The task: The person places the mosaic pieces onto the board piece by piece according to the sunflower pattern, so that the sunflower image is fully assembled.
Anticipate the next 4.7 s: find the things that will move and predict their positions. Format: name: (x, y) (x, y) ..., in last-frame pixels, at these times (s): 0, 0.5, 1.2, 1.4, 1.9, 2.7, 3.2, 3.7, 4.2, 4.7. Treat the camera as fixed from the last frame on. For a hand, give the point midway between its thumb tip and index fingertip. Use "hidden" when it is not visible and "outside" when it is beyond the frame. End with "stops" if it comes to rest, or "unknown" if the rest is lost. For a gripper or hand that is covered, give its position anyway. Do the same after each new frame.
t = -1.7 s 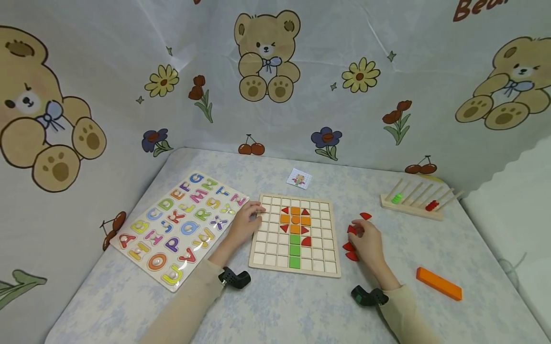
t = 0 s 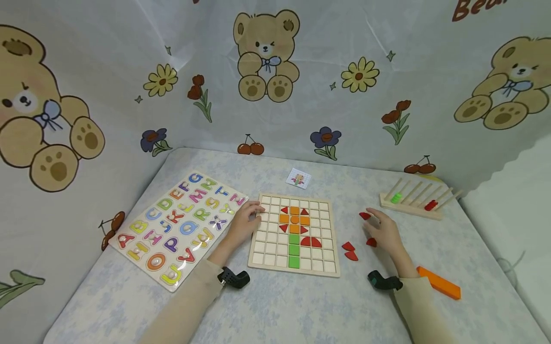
red quarter-circle mosaic piece: (365, 216) (360, 223) (352, 226) (352, 226) (350, 228) (307, 249) stops
right hand: (368, 216) (361, 221) (356, 225) (359, 223) (352, 225) (304, 251) (304, 251) (345, 244) (349, 240) (346, 247)

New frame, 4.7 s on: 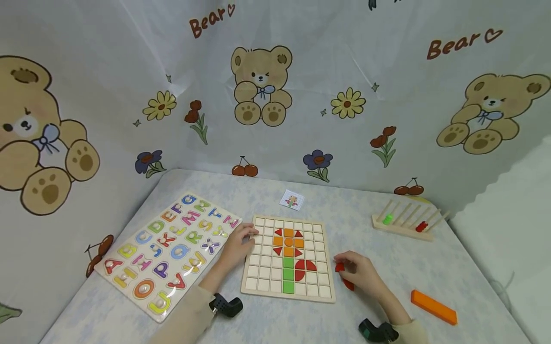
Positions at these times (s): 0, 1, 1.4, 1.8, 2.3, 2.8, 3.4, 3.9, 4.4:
red quarter-circle mosaic piece: (340, 267) (290, 265) (268, 261) (264, 262) (264, 258) stops
red quarter-circle mosaic piece: (365, 263) (365, 263) (365, 263) (365, 263) (365, 263) (365, 263) (363, 263) (333, 250) (278, 254)
right hand: (340, 267) (290, 266) (268, 262) (266, 263) (267, 256) (330, 243) (366, 263) (332, 249) (275, 255)

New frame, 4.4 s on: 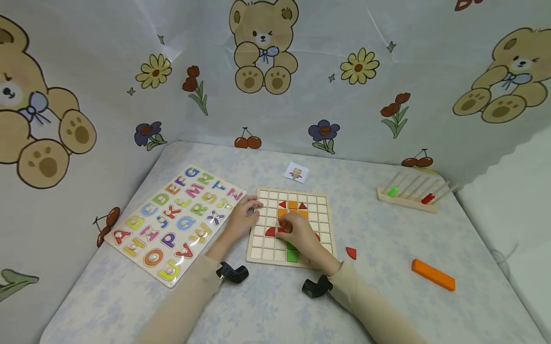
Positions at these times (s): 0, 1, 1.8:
red quarter-circle mosaic piece: (351, 252) (351, 250) (299, 239)
right hand: (279, 230) (349, 245) (305, 237)

